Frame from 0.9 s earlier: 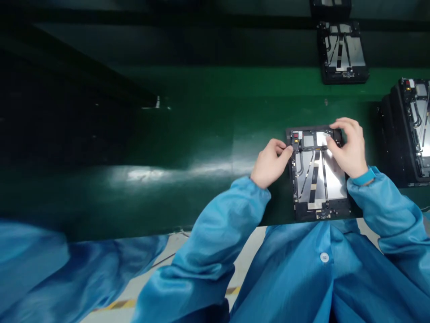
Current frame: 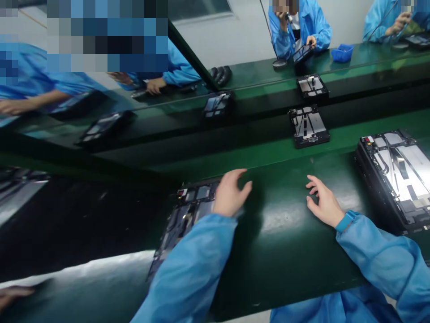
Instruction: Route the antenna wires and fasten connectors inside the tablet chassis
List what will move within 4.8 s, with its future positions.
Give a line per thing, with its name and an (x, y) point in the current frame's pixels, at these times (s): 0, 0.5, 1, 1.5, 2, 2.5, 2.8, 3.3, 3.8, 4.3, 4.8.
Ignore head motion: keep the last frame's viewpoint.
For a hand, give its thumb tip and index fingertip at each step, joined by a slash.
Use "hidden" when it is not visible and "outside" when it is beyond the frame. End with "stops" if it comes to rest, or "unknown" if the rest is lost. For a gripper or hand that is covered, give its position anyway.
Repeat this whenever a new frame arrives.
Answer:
open tablet chassis on black tray: (309, 126) (304, 121) (300, 122) (297, 215) (302, 245) (300, 245) (297, 247) (296, 244) (297, 240) stops
left hand: (248, 181)/(246, 172) (293, 145)/(304, 132) (287, 139)/(291, 127) (298, 254)/(299, 227) (298, 246)/(299, 243) (294, 249)/(298, 245) (287, 244)/(284, 246) (284, 214)/(285, 212) (287, 215)/(283, 211) (289, 216)/(282, 210) (287, 209)/(284, 211)
right hand: (310, 198)/(306, 178) (312, 194)/(308, 178) (310, 191)/(309, 178) (314, 192)/(316, 181) (327, 218)/(328, 201) (306, 186)/(314, 179) (299, 181)/(300, 183) (310, 206)/(310, 208) (309, 210)/(306, 211) (308, 210)/(306, 212) (314, 209)/(308, 211)

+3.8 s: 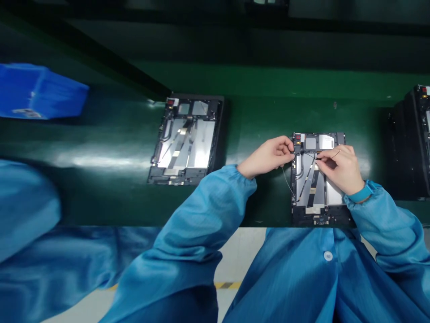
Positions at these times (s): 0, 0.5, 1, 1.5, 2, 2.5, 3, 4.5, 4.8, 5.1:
left hand: (295, 158)/(292, 152) (297, 160)/(290, 152) (296, 152)/(292, 153) (298, 147)/(301, 149) (313, 165)/(309, 159) (324, 157)/(324, 152) (332, 150)/(331, 154) (334, 145)/(337, 147) stops
right hand: (319, 159)/(316, 159) (319, 159)/(315, 160) (325, 160)/(319, 159) (327, 158)/(322, 156) (336, 148)/(329, 148) (342, 153)/(345, 150) (345, 151)/(348, 152) (340, 150)/(344, 143) (337, 151)/(345, 143) (338, 150)/(347, 146)

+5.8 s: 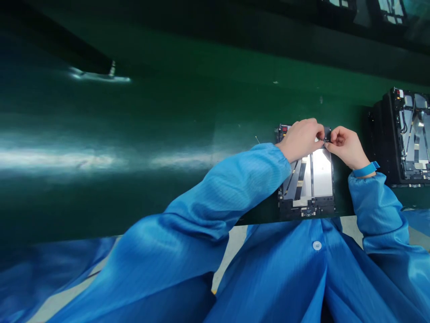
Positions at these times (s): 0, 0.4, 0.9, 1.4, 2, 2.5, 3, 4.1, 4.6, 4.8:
left hand: (318, 141)/(322, 139) (257, 168)/(268, 163) (265, 170)/(262, 144) (282, 190)/(278, 161) (284, 189)/(277, 161) (282, 190)/(277, 162) (284, 174)/(273, 162) (280, 166)/(272, 158) (278, 166)/(272, 153) (279, 156)/(272, 143)
right hand: (325, 146)/(334, 142) (340, 130)/(347, 128) (287, 179)/(286, 181) (281, 170)/(281, 177) (297, 181)/(292, 184) (282, 169)/(281, 176) (284, 163)/(280, 170) (282, 152)/(276, 156) (285, 144)/(278, 147) (286, 141)/(279, 138)

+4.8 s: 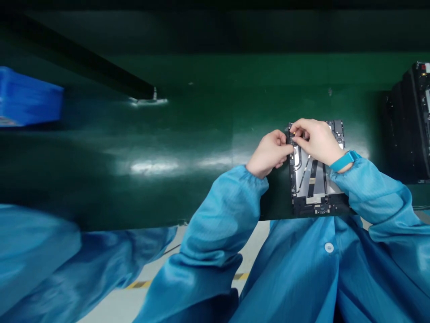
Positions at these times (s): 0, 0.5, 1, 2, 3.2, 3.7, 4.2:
open tablet chassis on black tray: (318, 168) (321, 167) (323, 167) (88, 113) stops
open tablet chassis on black tray: hidden hidden hidden (428, 131) (426, 129) (324, 122) (315, 156)
left hand: (292, 153)/(283, 141) (298, 142)/(286, 140) (293, 146)/(289, 145) (249, 122)/(246, 107) (413, 145)/(402, 112) unknown
right hand: (298, 138)/(291, 135) (302, 137)/(295, 134) (338, 143)/(337, 136) (314, 159)/(311, 155) outside (319, 173)/(334, 145) (329, 150)/(336, 132)

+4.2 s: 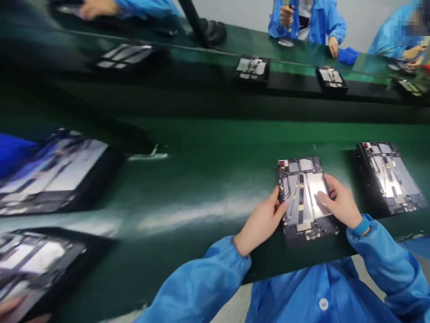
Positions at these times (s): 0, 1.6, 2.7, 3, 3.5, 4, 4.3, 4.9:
open tablet chassis on black tray: (306, 198) (309, 225) (312, 215) stops
left hand: (284, 202)/(282, 188) (285, 231)/(280, 236) (286, 200)/(280, 194) (286, 200)/(280, 194) (282, 191)/(282, 196) (282, 190)/(282, 194) (303, 202)/(296, 200) (305, 200)/(305, 199)
right hand: (318, 192)/(321, 176) (298, 181)/(297, 181) (304, 198)/(304, 199) (304, 197)/(305, 200) (308, 196)/(304, 198) (315, 185)/(314, 183) (316, 181)/(311, 183) (325, 186)/(325, 181)

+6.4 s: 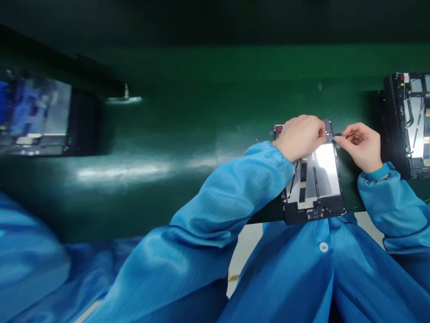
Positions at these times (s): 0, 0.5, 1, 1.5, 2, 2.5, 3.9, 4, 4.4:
left hand: (319, 138)/(322, 140) (322, 132)/(321, 135) (321, 133)/(322, 135) (321, 133)/(322, 132) (264, 176)/(270, 177) (278, 181)/(268, 148) (285, 184)/(277, 159) (285, 179)/(275, 159) (284, 178)/(274, 162)
right hand: (332, 138)/(342, 136) (329, 137)/(331, 130) (325, 140)/(332, 131) (327, 141)/(332, 133) (299, 159)/(297, 152) (297, 179)/(289, 183) (281, 165)/(278, 171) stops

